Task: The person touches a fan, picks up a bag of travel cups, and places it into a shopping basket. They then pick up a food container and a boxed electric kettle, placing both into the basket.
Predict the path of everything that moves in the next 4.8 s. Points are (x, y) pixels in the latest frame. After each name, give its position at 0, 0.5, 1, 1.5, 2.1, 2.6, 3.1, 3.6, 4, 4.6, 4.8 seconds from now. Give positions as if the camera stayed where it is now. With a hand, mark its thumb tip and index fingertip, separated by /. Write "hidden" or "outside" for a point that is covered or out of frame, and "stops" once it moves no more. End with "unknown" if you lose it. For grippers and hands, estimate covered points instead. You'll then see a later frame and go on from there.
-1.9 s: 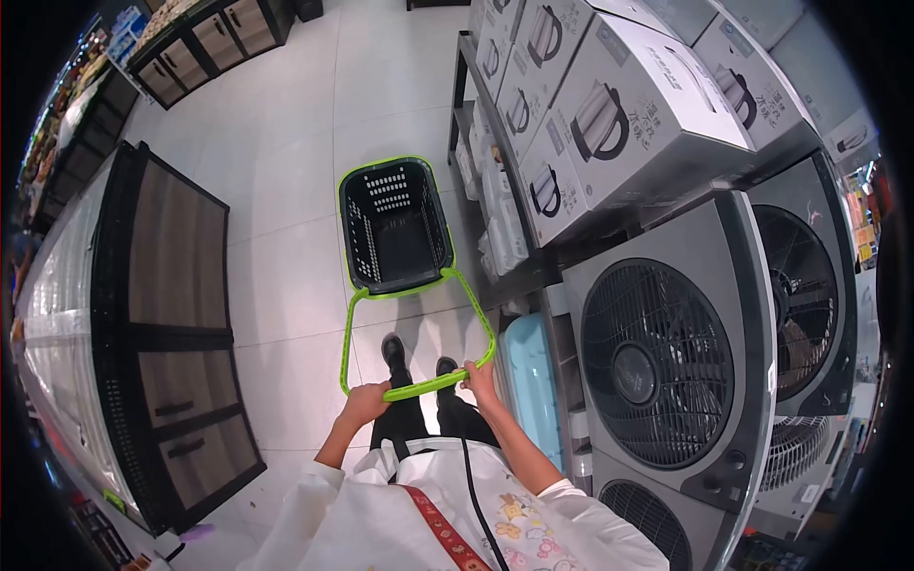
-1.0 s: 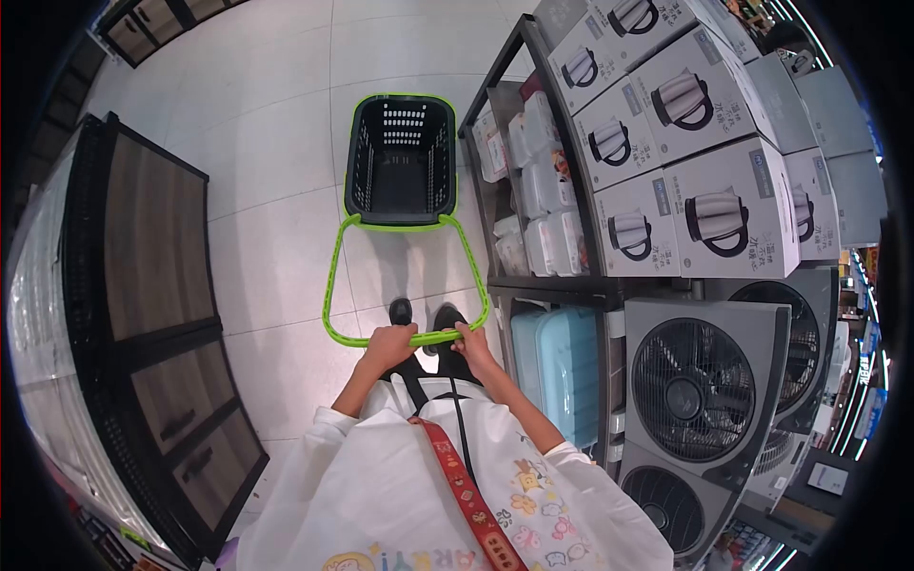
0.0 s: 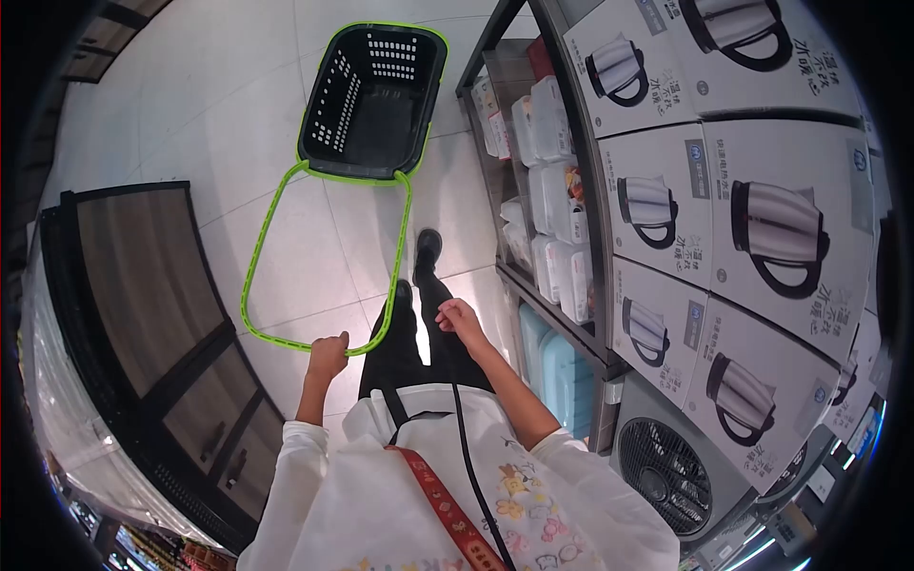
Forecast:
black shopping basket with green handle: (374, 104) (371, 108) (377, 121) (373, 122) (373, 127) (373, 131) (372, 136) stops
left hand: (341, 350)/(342, 346) (373, 349)/(362, 342) (353, 334)/(338, 335) (338, 326)/(326, 323) (344, 331)/(333, 328) unknown
right hand: (445, 307)/(441, 309) (466, 274)/(463, 274) (525, 230)/(528, 236) (528, 231)/(529, 238) (520, 233)/(519, 238) (514, 229)/(529, 228) (519, 228)/(519, 230) (522, 219)/(520, 219) (524, 231)/(524, 232) (532, 234)/(529, 236) (531, 236)/(530, 240)

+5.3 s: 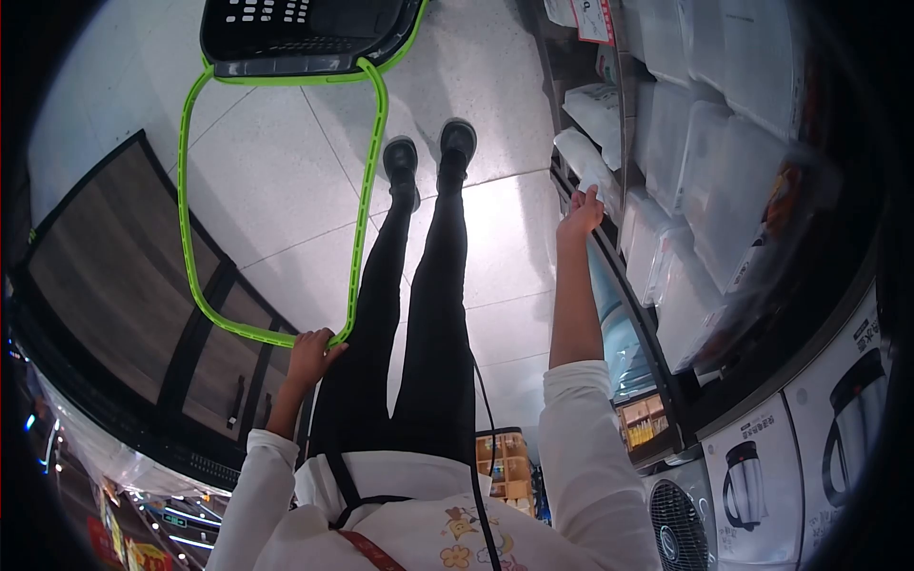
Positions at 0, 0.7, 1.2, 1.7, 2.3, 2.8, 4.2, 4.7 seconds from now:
DEKANG bag of travel cups: (588, 168) (591, 160) (576, 171) (533, 172) (444, 535) outside hidden hidden
left hand: (345, 346)/(329, 343) (344, 346)/(329, 342) (345, 345)/(329, 340) (345, 346)/(330, 326) (359, 390)/(317, 336) (269, 520)/(203, 531) unknown
right hand: (596, 187)/(588, 191) (616, 195)/(602, 193) (593, 192)/(584, 182) (560, 206)/(551, 189) (485, 475)/(470, 443) outside unknown

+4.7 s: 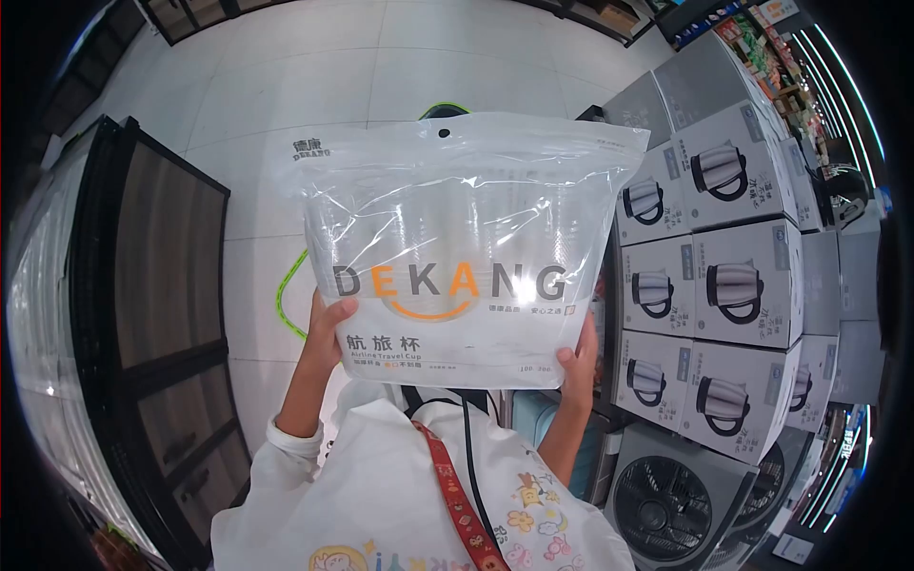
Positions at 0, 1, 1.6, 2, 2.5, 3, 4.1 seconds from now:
DEKANG bag of travel cups: (460, 254) (456, 271) (457, 279) (449, 277) stops
left hand: (353, 302)/(361, 268) (308, 303)/(343, 280) (301, 294)/(344, 282) (306, 295)/(351, 289) (306, 291)/(352, 289) (311, 285)/(352, 282) (311, 287)/(349, 281)

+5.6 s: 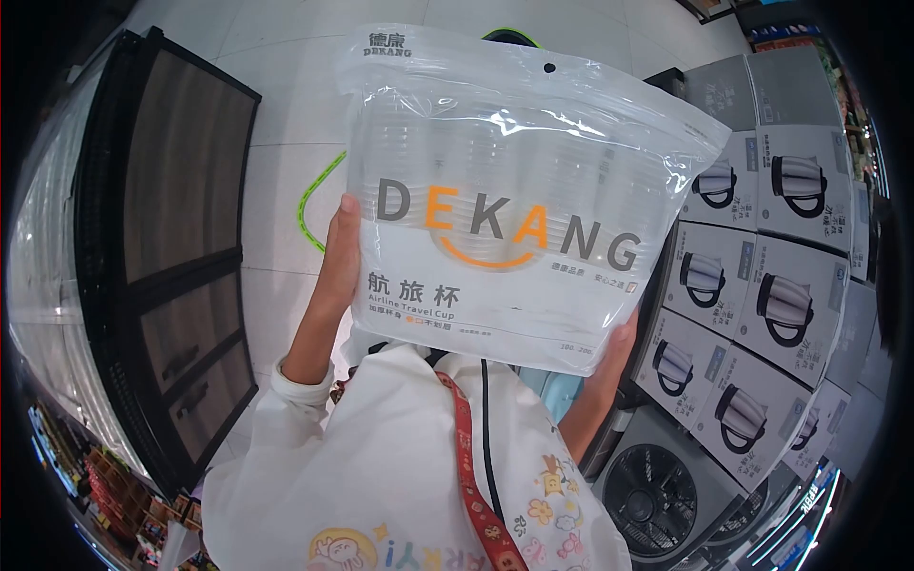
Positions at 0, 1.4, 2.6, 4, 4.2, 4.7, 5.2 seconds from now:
black shopping basket with green handle: (510, 39) (510, 39) (510, 39) (510, 39) (510, 39) (510, 39) (500, 83)
DEKANG bag of travel cups: (514, 204) (513, 202) (520, 199) (517, 198) (517, 202) (548, 174) (529, 92)
left hand: (345, 192)/(395, 196) (345, 193)/(393, 197) (348, 200)/(387, 203) (407, 266)/(381, 183) (433, 255)/(395, 180) (494, 200)/(460, 150) (467, 233)/(447, 226)

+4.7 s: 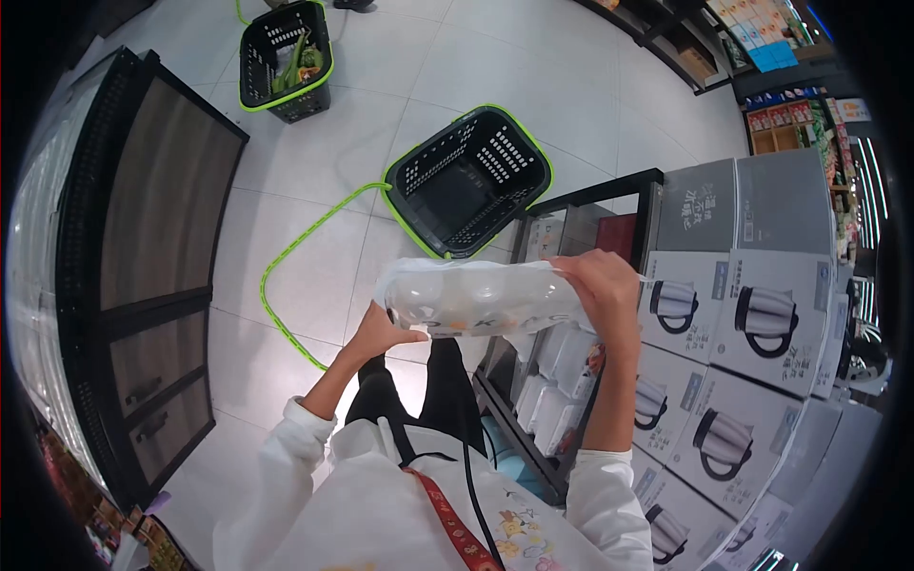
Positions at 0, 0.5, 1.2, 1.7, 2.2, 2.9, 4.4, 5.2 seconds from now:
DEKANG bag of travel cups: (493, 297) (498, 187) (475, 204) (484, 210) (487, 200) stops
left hand: (426, 337)/(401, 276) (418, 328)/(400, 318) (430, 339)/(423, 342) (447, 331)/(436, 333) (455, 333)/(446, 335) (435, 379)/(424, 378) (553, 396)/(549, 377) (553, 407)/(559, 392)
right hand: (567, 272)/(565, 264) (528, 180)/(524, 176) (489, 194)/(488, 195) (501, 201)/(502, 204) (496, 206)/(492, 196) (496, 359)/(497, 350) (546, 437)/(531, 421) (533, 440)/(527, 435)

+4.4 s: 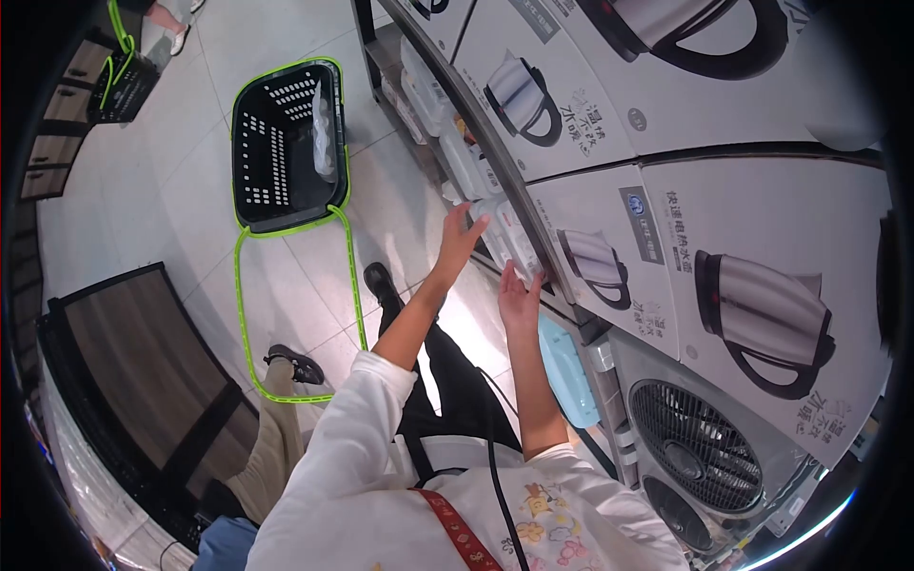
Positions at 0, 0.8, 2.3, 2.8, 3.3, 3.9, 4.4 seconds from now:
pack of food containers with salmon label: (510, 240) (510, 240) (72, 292) hidden hidden hidden hidden
left hand: (484, 217)/(467, 204) (493, 230)/(486, 206) (158, 295)/(159, 265) (58, 435)/(52, 391) unknown
right hand: (542, 272)/(517, 268) (525, 288)/(523, 287) (258, 269)/(294, 197) (48, 336)/(80, 159) unknown

